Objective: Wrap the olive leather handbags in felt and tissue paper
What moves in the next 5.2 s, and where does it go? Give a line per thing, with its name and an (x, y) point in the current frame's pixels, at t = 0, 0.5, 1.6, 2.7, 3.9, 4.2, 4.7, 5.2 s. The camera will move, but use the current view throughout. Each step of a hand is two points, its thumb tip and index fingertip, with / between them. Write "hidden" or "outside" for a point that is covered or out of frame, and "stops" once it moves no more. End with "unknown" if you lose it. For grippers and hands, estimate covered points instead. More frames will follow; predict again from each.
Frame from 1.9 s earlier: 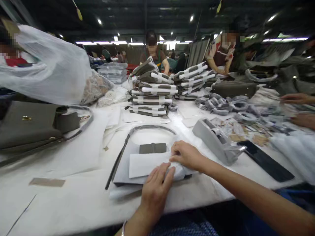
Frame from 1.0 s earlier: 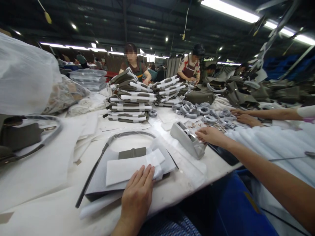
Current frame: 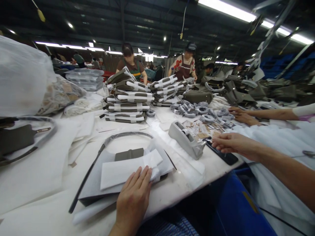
olive handbag wrapped in white felt: (125, 172) (127, 173) (126, 171) (129, 169) (132, 166) (136, 160) (138, 161) (140, 155)
left hand: (149, 181)/(151, 169) (150, 180)/(152, 168) (146, 181)/(151, 170) (148, 180)/(152, 168) (113, 194)/(124, 170) (110, 183)/(120, 169) (113, 185)/(117, 167) (120, 194)/(124, 173)
right hand: (211, 137)/(212, 144) (208, 151)/(208, 153) (151, 160)/(150, 161) (144, 159)/(139, 148) (164, 167)/(150, 162) (158, 178)/(154, 175) (141, 180)/(142, 174) (135, 181)/(134, 175)

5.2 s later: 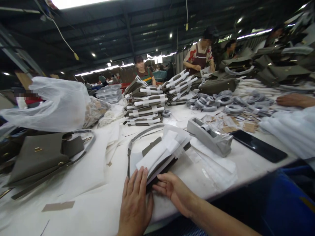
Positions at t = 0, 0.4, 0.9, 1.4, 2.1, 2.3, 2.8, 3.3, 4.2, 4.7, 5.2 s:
olive handbag wrapped in white felt: (160, 154) (149, 148) (146, 145) (150, 145) (160, 142) (167, 153) (170, 165) stops
white tissue paper strip: hidden (177, 157) (176, 167) (179, 192) (167, 197) (165, 206) (152, 159) (153, 150) (160, 182) (163, 189) (163, 188)
left hand: (147, 189)/(147, 170) (135, 178)/(129, 164) (134, 173)/(125, 161) (137, 173)/(130, 161) (144, 169)/(141, 159) (154, 180)/(156, 169) (161, 193)/(166, 184) (160, 196)/(166, 185) (162, 197)/(160, 186) (152, 196)/(157, 184) (158, 197)/(163, 186)
right hand: (158, 177)/(156, 172) (178, 164)/(173, 156) (182, 187)/(184, 191) (164, 174)/(166, 154) (155, 189)/(150, 175) (166, 216)/(161, 206) (150, 147)/(156, 148) (143, 140)/(144, 142) (166, 195)/(158, 198) (172, 208)/(162, 213) (173, 219)/(168, 215)

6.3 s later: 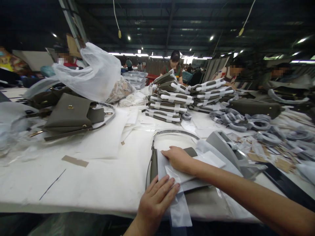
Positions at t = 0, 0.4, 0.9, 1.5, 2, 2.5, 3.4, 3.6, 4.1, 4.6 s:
olive handbag wrapped in white felt: (187, 170) (187, 169) (188, 169) (189, 167) (192, 169) (192, 169) (194, 172) (193, 172) stops
white tissue paper strip: (177, 193) (177, 197) (178, 198) (180, 203) (183, 210) (184, 216) (179, 221) (180, 226) (184, 225) (182, 194)
left hand: (171, 194)/(179, 186) (168, 191)/(176, 183) (168, 191)/(174, 185) (169, 194)/(175, 182) (170, 188)/(178, 180) (172, 191)/(179, 180) (172, 191)/(179, 180) (172, 191)/(179, 179) (171, 190)/(179, 179) (171, 193)/(178, 184)
right hand: (170, 157)/(162, 155) (186, 203)/(175, 175) (188, 194)/(180, 195) (188, 199)/(182, 198) (193, 203)/(183, 200) (187, 193)/(178, 185) (189, 228)/(177, 219) (184, 230)/(175, 223) outside (194, 191)/(177, 188)

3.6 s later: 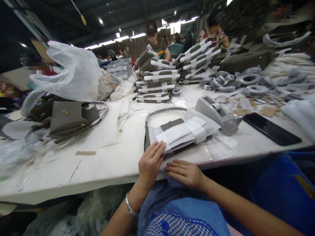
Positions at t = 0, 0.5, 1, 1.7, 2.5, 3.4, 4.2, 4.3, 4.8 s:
olive handbag wrapped in white felt: (177, 136) (176, 135) (173, 135) (171, 133) (172, 134) (172, 135) (172, 134) (171, 134) (167, 137)
white tissue paper strip: (171, 174) (173, 172) (165, 152) (165, 145) stops
right hand: (174, 176)/(167, 173) (180, 191)/(170, 184) (175, 148)/(161, 149) (162, 139)/(163, 138) (222, 104)/(225, 107) (252, 109)/(253, 115) (240, 130)/(230, 131) (214, 133)/(210, 133) (164, 139)/(166, 138)

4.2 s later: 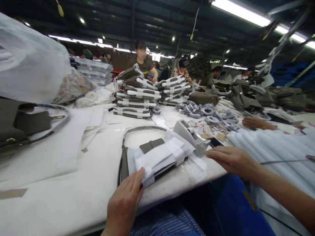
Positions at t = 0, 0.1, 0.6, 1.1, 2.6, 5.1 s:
olive handbag wrapped in white felt: (157, 158) (155, 158) (149, 162) (150, 160) (151, 158) hidden
right hand: (213, 157)/(206, 156) (197, 159)/(192, 159) (146, 163)/(148, 162) (142, 162)/(143, 160) (132, 154)/(136, 153) (205, 124)/(203, 124)

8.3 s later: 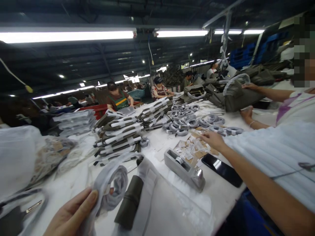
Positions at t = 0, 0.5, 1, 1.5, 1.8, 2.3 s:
olive handbag wrapped in white felt: (134, 200) outside outside outside outside outside
coiled strap wrapped in tissue: (113, 186) (105, 195) (102, 196) (104, 197) (103, 197) (97, 203)
small brown cardboard strip: (198, 136) (129, 190) (123, 196) (109, 207) (117, 214) (116, 208)
left hand: (100, 192)/(106, 186) (101, 196)/(114, 194) (97, 198)/(109, 200) (102, 203)/(113, 201) (103, 202)/(113, 196) (100, 200)/(106, 181)
right hand: (199, 136)/(201, 139) (137, 196)/(138, 192) (128, 205)/(129, 209) (108, 207)/(106, 209) (102, 203)/(104, 202) (117, 190)/(109, 194)

